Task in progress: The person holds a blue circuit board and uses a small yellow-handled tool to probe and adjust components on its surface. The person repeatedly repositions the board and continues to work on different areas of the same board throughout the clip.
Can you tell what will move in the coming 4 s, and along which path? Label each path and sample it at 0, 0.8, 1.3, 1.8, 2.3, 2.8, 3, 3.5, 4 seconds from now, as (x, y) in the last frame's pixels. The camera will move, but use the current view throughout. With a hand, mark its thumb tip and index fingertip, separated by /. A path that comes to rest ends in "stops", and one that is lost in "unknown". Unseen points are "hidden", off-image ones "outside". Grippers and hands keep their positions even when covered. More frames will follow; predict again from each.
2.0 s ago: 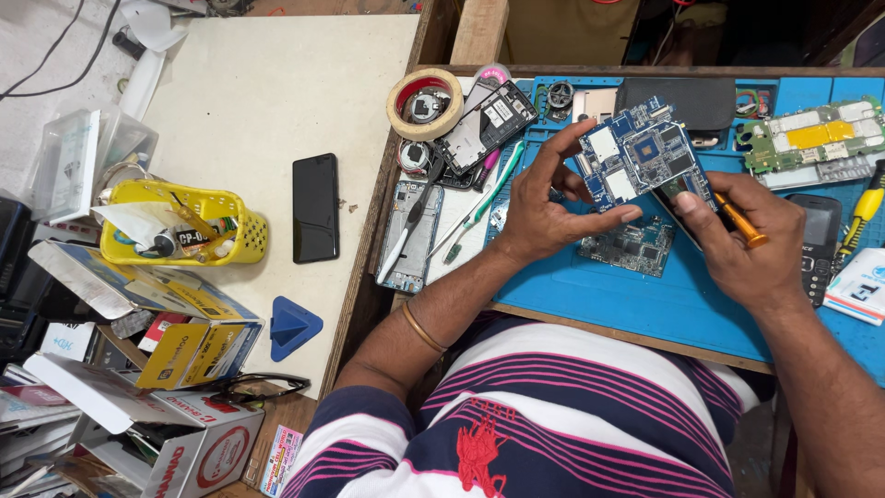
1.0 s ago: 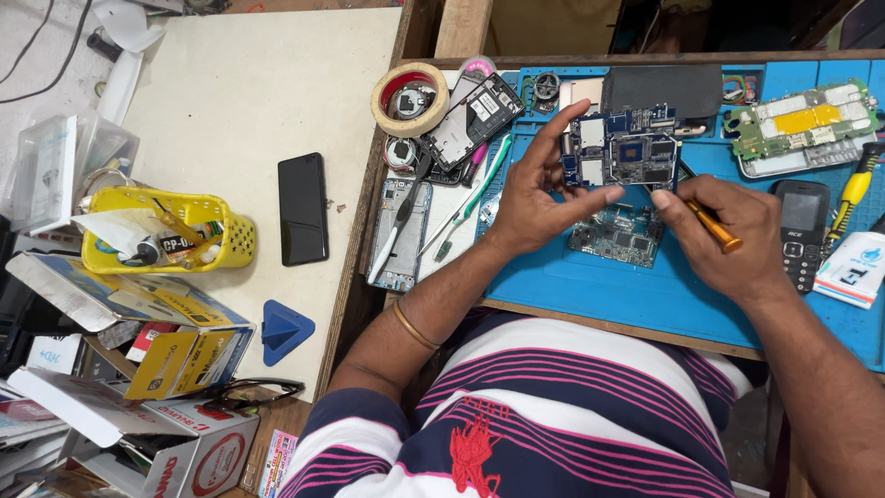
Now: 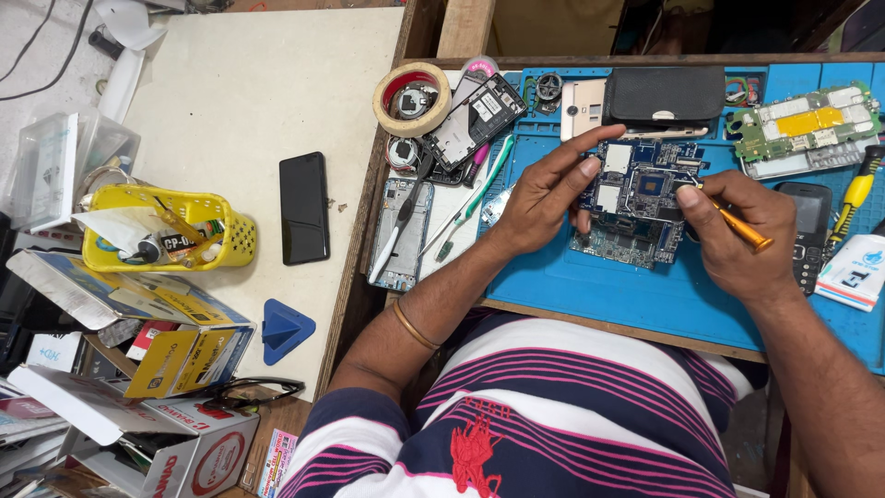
blue circuit board: (644, 183) (665, 173) (658, 177) (623, 203) (608, 215) (643, 186) (658, 179) (661, 182) (647, 192)
small screwdriver with orange-yellow handle: (736, 223) (761, 217) (754, 219) (713, 232) (689, 240) (739, 219) (758, 215) (765, 213) (754, 216)
left hand: (591, 166)/(617, 130) (601, 182)/(610, 136) (596, 176)/(602, 149) (588, 164)/(585, 169) (581, 158)/(576, 184) (600, 174)/(610, 131) (614, 197)/(615, 125) (627, 236)/(613, 132) (629, 247)/(617, 139)
right hand: (685, 196)/(686, 214) (713, 174)/(709, 202) (702, 181)/(702, 204) (662, 216)/(671, 230) (638, 233)/(663, 249) (687, 192)/(685, 208) (705, 183)/(696, 201) (713, 177)/(701, 206) (699, 186)/(685, 209)

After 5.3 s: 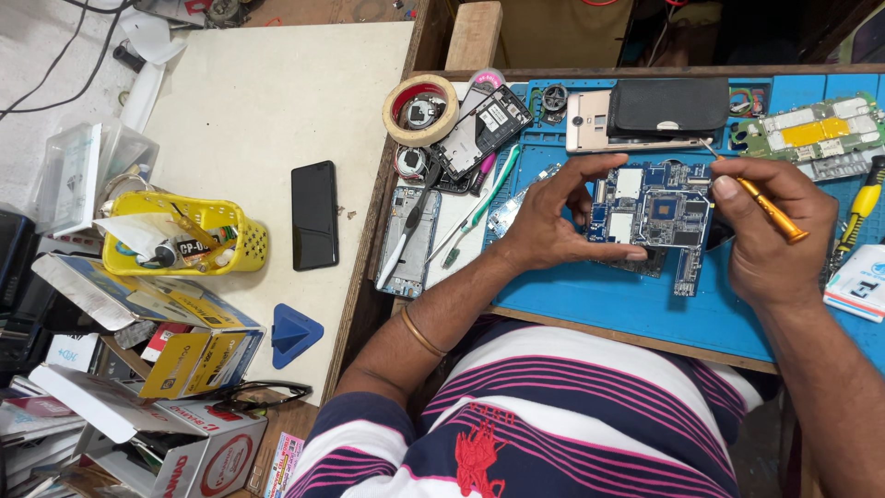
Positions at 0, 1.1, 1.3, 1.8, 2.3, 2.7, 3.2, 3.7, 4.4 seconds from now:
blue circuit board: (655, 208) (660, 192) (659, 196) (650, 192) (646, 184) (649, 193) (653, 194) (651, 187) (649, 186)
small screwdriver with orange-yellow handle: (762, 201) (771, 203) (769, 204) (751, 199) (743, 202) (747, 207) (748, 210) (747, 207) (742, 205)
left hand: (631, 263)/(622, 159) (631, 242)/(609, 147) (631, 245)/(611, 158) (629, 244)/(592, 166) (628, 233)/(585, 160) (628, 243)/(592, 165) (627, 245)/(596, 163) (630, 236)/(595, 158) (629, 238)/(589, 163)
right hand: (720, 183)/(716, 176) (725, 182)/(728, 179) (724, 183)/(729, 184) (705, 192)/(711, 164) (698, 200)/(708, 163) stops

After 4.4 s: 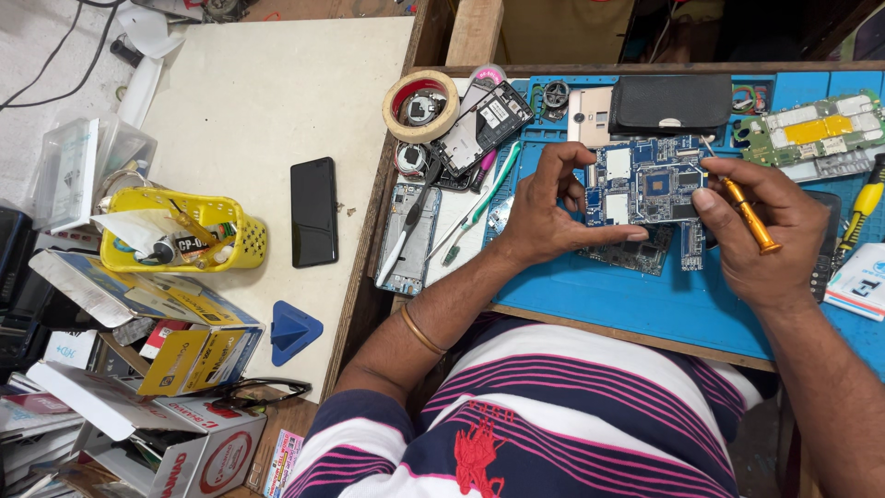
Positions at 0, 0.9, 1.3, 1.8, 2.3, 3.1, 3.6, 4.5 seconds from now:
left hand: (630, 236)/(590, 160) (630, 237)/(590, 160) (630, 232)/(591, 156) (632, 231)/(592, 154) (632, 230)/(593, 152) (632, 234)/(590, 160) (631, 227)/(593, 152) (628, 217)/(599, 138)

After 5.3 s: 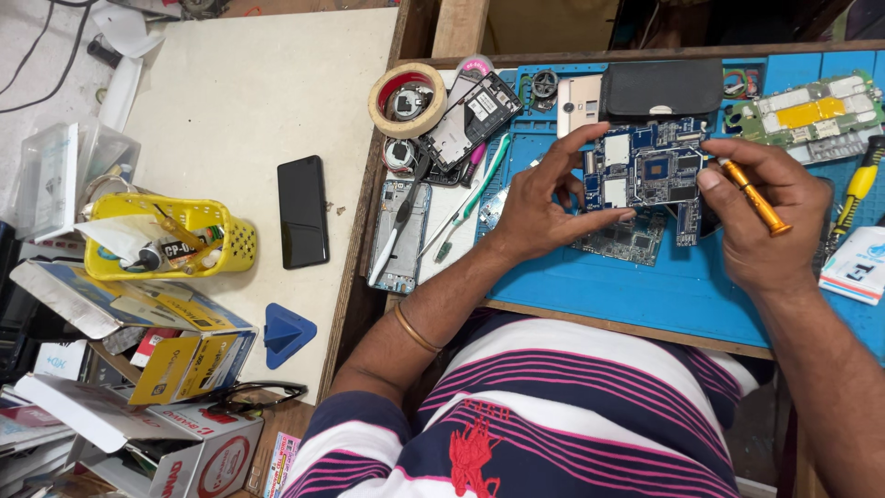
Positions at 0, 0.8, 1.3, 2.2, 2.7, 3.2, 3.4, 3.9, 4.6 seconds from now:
blue circuit board: (649, 169) (614, 136) (611, 138) (622, 137) (647, 168) (639, 163) (639, 162) stops
small screwdriver with orange-yellow handle: (750, 191) (722, 200) (716, 206) (736, 204) (705, 226) (748, 190) (754, 186) (759, 192) (742, 194)
left hand: (625, 221)/(602, 125) (610, 188)/(557, 113) (608, 191)/(556, 118) (608, 189)/(565, 105) (626, 223)/(606, 130) (623, 216)/(595, 127) (624, 214)/(594, 125) (623, 216)/(591, 127) (622, 212)/(586, 124)
right hand: (705, 175)/(707, 156) (669, 198)/(693, 149) (672, 193)/(691, 151) (665, 227)/(719, 157) (682, 205)/(688, 191) (704, 172)/(707, 164) (712, 169)/(716, 160) (713, 171)/(717, 162) (716, 173)/(707, 156)

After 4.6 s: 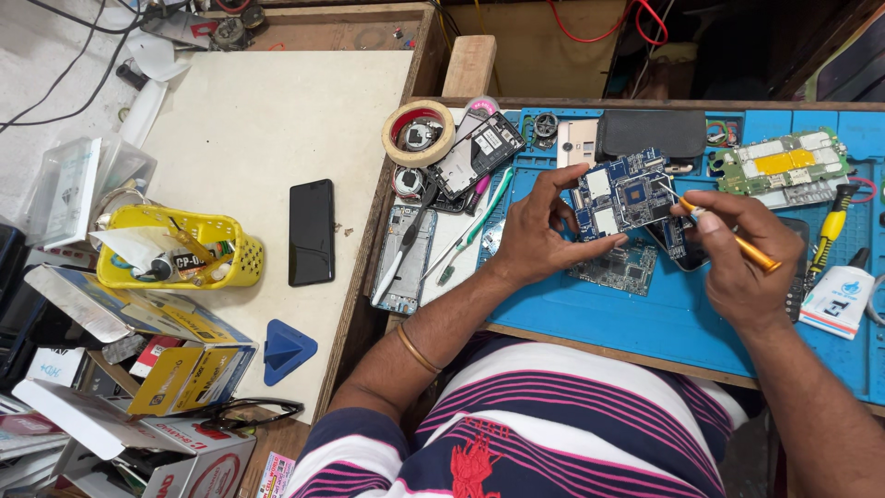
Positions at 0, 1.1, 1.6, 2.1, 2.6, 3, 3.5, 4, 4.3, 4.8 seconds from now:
small screwdriver with orange-yellow handle: (726, 234) (708, 236) (713, 233) (716, 233) (718, 231) (715, 234) (739, 220) (715, 230) stops
right hand: (702, 214)/(693, 199) (682, 225)/(684, 207) (688, 220)/(690, 207) (688, 222)/(692, 208) (692, 217)/(693, 208) (690, 221)/(693, 208) (714, 204)/(715, 189) (689, 217)/(699, 202) (688, 220)/(697, 209) (683, 223)/(690, 210)

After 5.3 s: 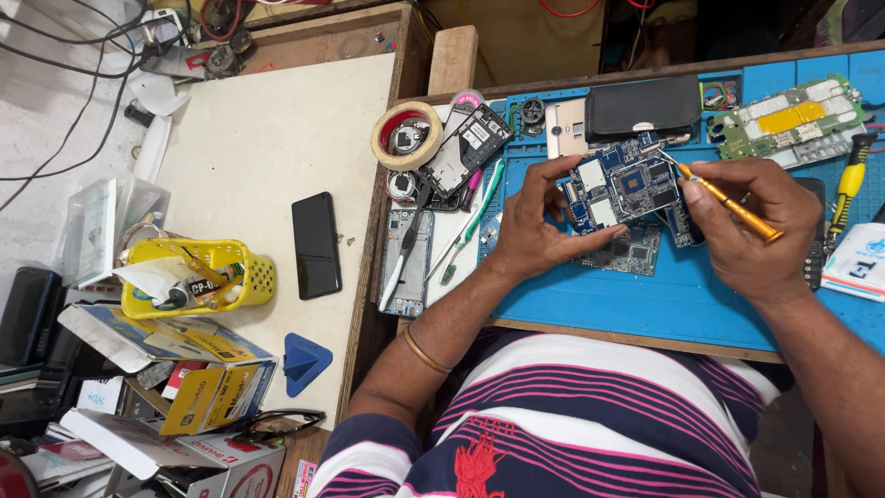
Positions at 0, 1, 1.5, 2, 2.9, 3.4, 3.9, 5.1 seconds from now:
blue circuit board: (625, 184) (628, 183) (640, 201) (637, 196) (617, 168) (628, 169) (621, 172) (628, 166)
small screwdriver with orange-yellow handle: (723, 198) (676, 232) (654, 240) (655, 247) (728, 212) (720, 207) (718, 204) (726, 202)
left hand: (617, 237)/(575, 159) (614, 235)/(581, 152) (618, 250)/(597, 167) (616, 247)/(596, 164) (607, 222)/(567, 142) (590, 205)/(571, 143) (573, 190)/(569, 151) (573, 183)/(572, 151)
right hand: (693, 192)/(700, 180) (648, 222)/(658, 205) (624, 235)/(626, 214) (624, 240)/(622, 220) (695, 195)/(687, 186) (672, 190)/(662, 188) stops

